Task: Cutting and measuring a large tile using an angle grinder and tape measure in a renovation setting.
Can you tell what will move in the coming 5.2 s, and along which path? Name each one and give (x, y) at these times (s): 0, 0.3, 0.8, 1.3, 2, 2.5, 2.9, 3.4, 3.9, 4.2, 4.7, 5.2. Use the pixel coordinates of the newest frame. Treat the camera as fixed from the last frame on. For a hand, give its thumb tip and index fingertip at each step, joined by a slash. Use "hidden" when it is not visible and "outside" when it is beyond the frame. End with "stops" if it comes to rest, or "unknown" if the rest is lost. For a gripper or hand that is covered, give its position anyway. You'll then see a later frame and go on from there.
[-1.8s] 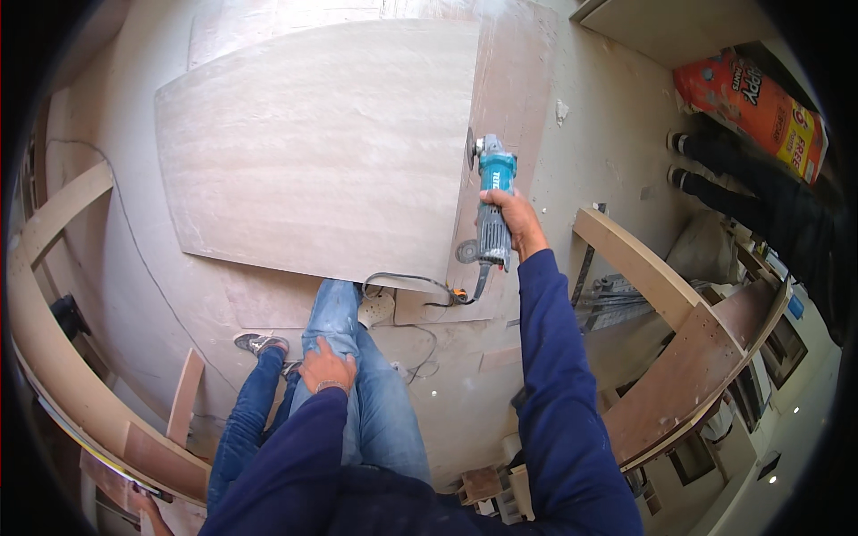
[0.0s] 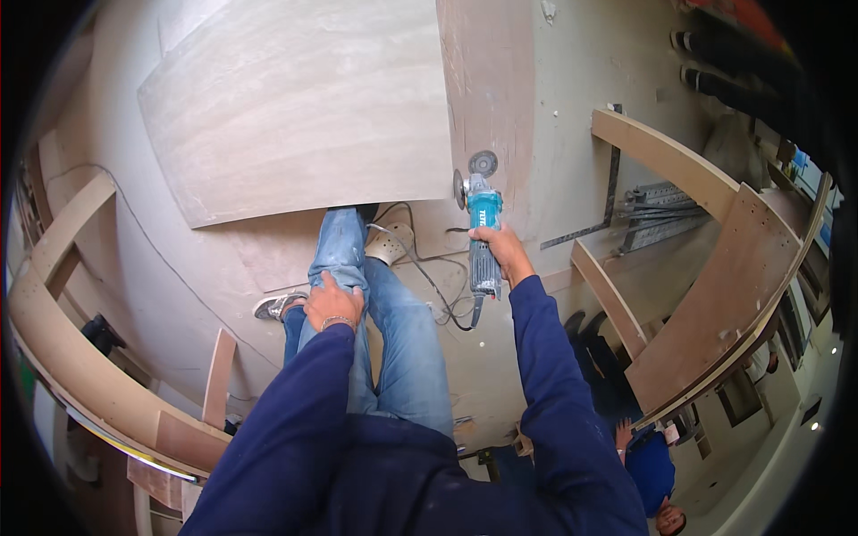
teal angle grinder: (484, 228) (484, 208) (478, 235) (475, 242) (476, 245) (477, 250) (506, 352) (558, 519) outside outside (534, 531) (528, 393)
brown sanding disc: (459, 189) (459, 165) (457, 195) (455, 203) (458, 206) (456, 211) (502, 308) (609, 495) (628, 524) (622, 523) (586, 516) (577, 377)
left hand: (355, 291)/(322, 275) (355, 289)/(323, 274) (356, 290)/(324, 275) (356, 291)/(323, 275) (356, 289)/(325, 277) (355, 288)/(326, 278) (355, 290)/(330, 277) (500, 485)/(521, 430) (477, 512)/(518, 466) (474, 496)/(533, 496) (496, 500)/(505, 464) (476, 417)/(465, 387)
right hand: (473, 230)/(478, 226) (471, 203)/(476, 200) (472, 228)/(478, 224) (471, 231)/(477, 230) (470, 231)/(475, 228) (471, 230)/(475, 231) (503, 303)/(500, 304) (576, 403)/(559, 387) (579, 463)/(569, 442) (581, 469)/(576, 454) (529, 465)/(522, 452) (497, 385)/(489, 366)

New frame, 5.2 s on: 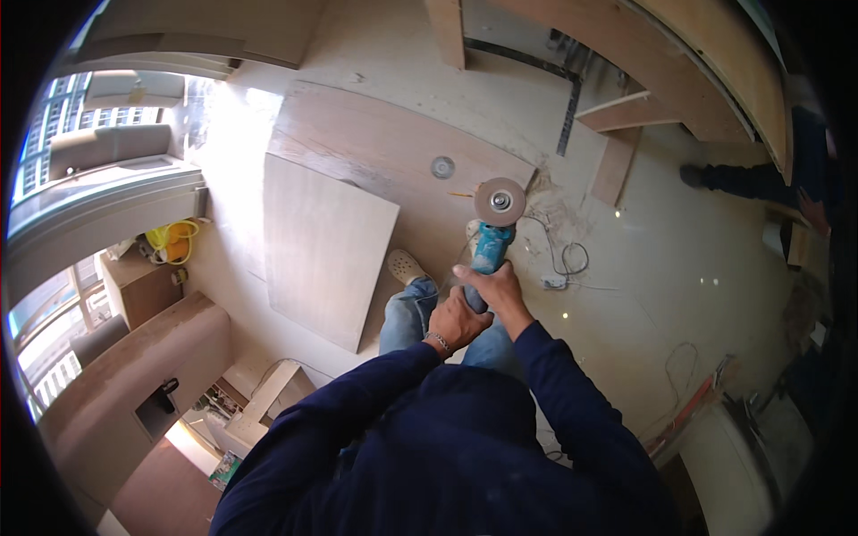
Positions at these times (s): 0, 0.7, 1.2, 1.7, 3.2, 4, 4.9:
teal angle grinder: (488, 255) (584, 187) (545, 154) (545, 153) (541, 156) (541, 156) (522, 160)
brown sanding disc: (500, 201) (555, 174) (524, 132) (529, 132) (523, 133) (523, 133) (515, 127)
silver diamond cutting disc: (441, 167) (441, 167) (441, 167) (441, 167) (446, 171) (445, 255) (441, 225)
small dark lock nut: (500, 201) (556, 176) (524, 130) hidden (523, 132) (523, 132) (465, 178)
left hand: (491, 313)/(463, 295) (420, 332)/(412, 316) (423, 329)/(417, 316) (428, 331)/(421, 317) unknown
right hand: (462, 270)/(493, 268) (591, 201)/(595, 185) (543, 164)/(550, 148) (542, 158)/(550, 144) (449, 172)/(456, 152) (506, 221)/(513, 213) (525, 178)/(531, 171)

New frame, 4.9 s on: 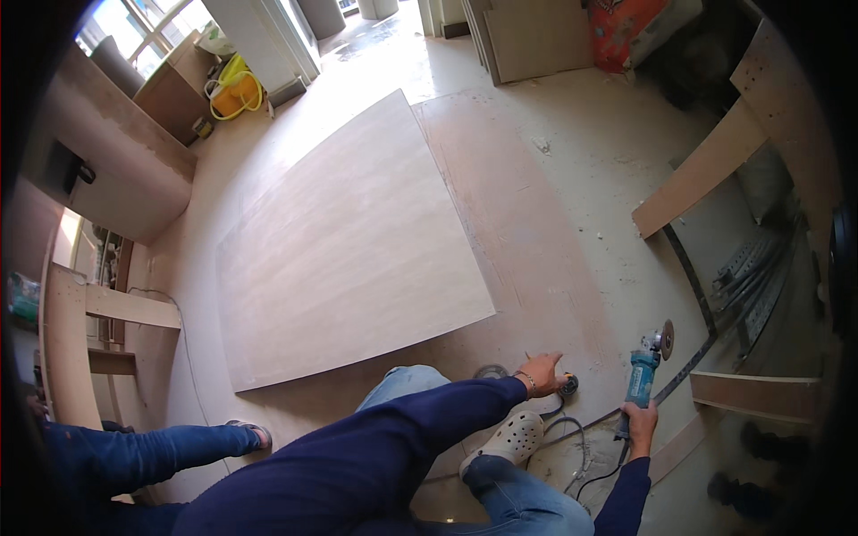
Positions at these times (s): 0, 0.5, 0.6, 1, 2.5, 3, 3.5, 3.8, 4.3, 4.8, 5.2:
teal angle grinder: (641, 383) (521, 422) (486, 420) (426, 416) (431, 409) (430, 414) (416, 418) stops
brown sanding disc: (666, 339) (499, 360) (469, 353) (416, 362) (447, 344) (443, 333) (431, 339) stops
small dark lock nut: (581, 354) (514, 352) (488, 346) hidden hidden hidden (467, 327) (455, 330) (443, 335) stops
left hand: (565, 380)/(560, 354) (518, 414)/(499, 368) (488, 406)/(463, 363) (432, 398)/(405, 360) (452, 385)/(431, 354) (449, 381)/(432, 347) (429, 387)/(425, 347) stops
right hand: (627, 406)/(635, 401) (524, 462)/(550, 435) (480, 463)/(513, 436) (383, 365)/(458, 324) (401, 335)/(468, 315) (421, 331)/(446, 303) (426, 350)/(445, 343) (426, 351)/(423, 330) (415, 352)/(414, 330) stops

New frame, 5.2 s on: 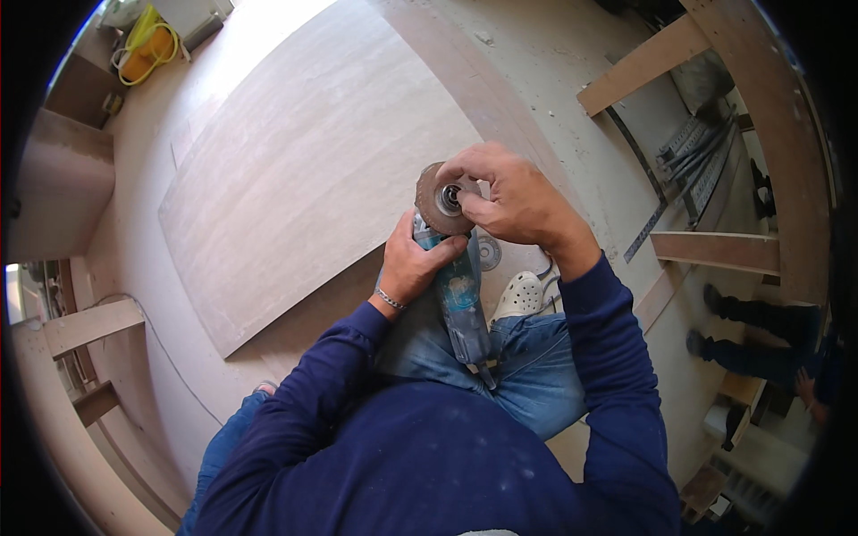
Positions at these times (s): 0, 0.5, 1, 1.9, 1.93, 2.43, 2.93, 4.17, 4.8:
brown sanding disc: (448, 197) (447, 198) (532, 164) (542, 215) stops
silver diamond cutting disc: (488, 252) (488, 252) (488, 252) (476, 258) (477, 259) (548, 186) (498, 244) (486, 252) (439, 195)
small dark lock nut: (452, 196) (513, 159) hidden hidden hidden hidden hidden hidden hidden
right hand: (463, 200)/(455, 179) (502, 163)/(498, 152) (547, 168)/(545, 177) (479, 258)/(501, 242) (482, 258)/(502, 243) (565, 178)/(558, 176) (444, 207)/(464, 192) (455, 190)/(453, 207) (454, 158)/(453, 168)

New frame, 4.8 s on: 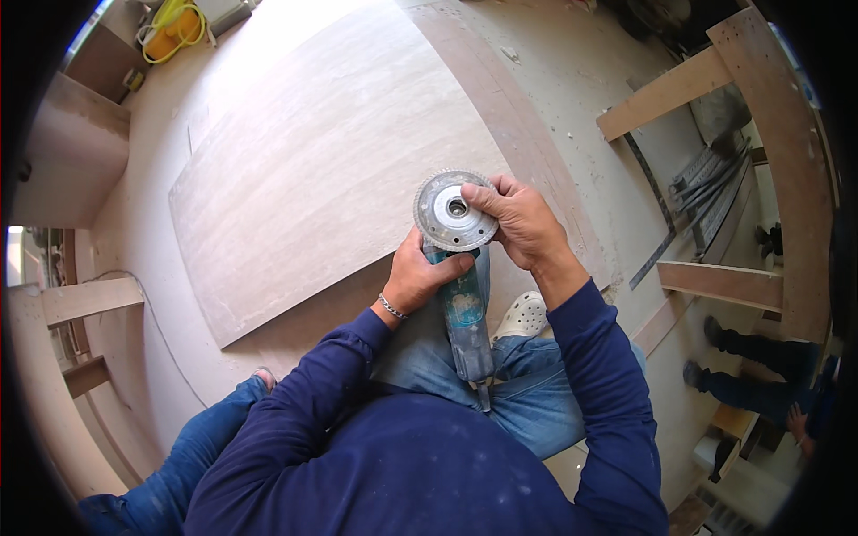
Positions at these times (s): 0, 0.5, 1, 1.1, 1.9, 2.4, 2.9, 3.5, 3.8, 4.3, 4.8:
small dark lock nut: hidden hidden (539, 191) (523, 182) (458, 214) (458, 212) (460, 212) (458, 213) (461, 214) (459, 215) (471, 212)
right hand: (477, 175)/(474, 185) (468, 199)/(474, 206) (531, 181)/(532, 174) (524, 182)/(521, 162) (470, 223)/(455, 207) (466, 226)/(456, 197) (470, 222)/(463, 190) (471, 226)/(463, 196) (481, 227)/(472, 204) (481, 221)/(476, 200) (467, 218)/(476, 199)

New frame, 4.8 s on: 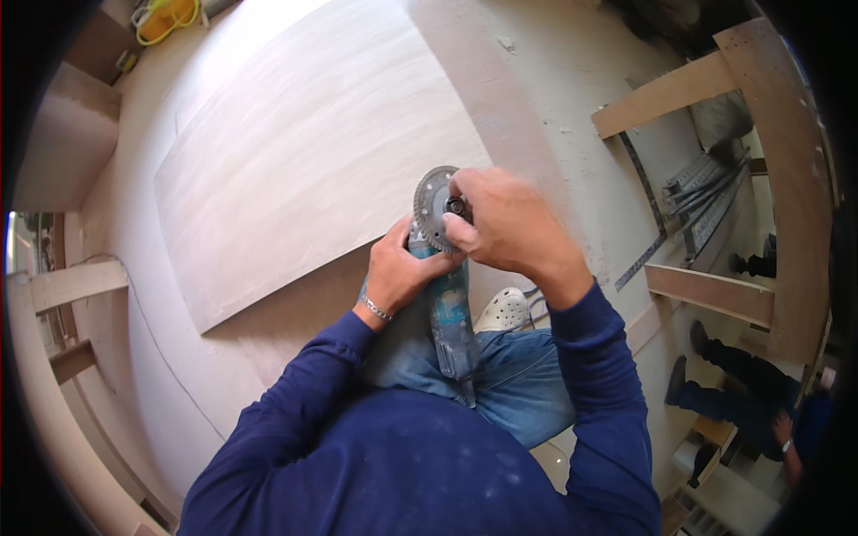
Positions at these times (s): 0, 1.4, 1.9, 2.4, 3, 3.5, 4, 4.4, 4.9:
teal angle grinder: (448, 295) (429, 292) (418, 282) (409, 274) (425, 289) (518, 250) (479, 241) stops
silver diamond cutting disc: (441, 208) (417, 185) (403, 193) (394, 185) (426, 190) (552, 195) (495, 202) stops
small dark lock nut: (457, 206) hidden hidden hidden (429, 191) (472, 197) (496, 201) stops
left hand: (459, 255)/(438, 223) (444, 241)/(433, 214) (427, 243)/(423, 215) (416, 233)/(413, 205) (426, 249)/(425, 214) (519, 243)/(496, 173) (440, 294)/(441, 253) (436, 293)/(439, 256) (445, 287)/(449, 253)
right hand: (453, 213)/(463, 193) (422, 194)/(437, 185) (408, 237)/(407, 191) (404, 227)/(414, 187) (428, 256)/(508, 203) (488, 267)/(522, 249) (459, 253)/(488, 243) (467, 250)/(497, 245) (672, 200)/(677, 192)

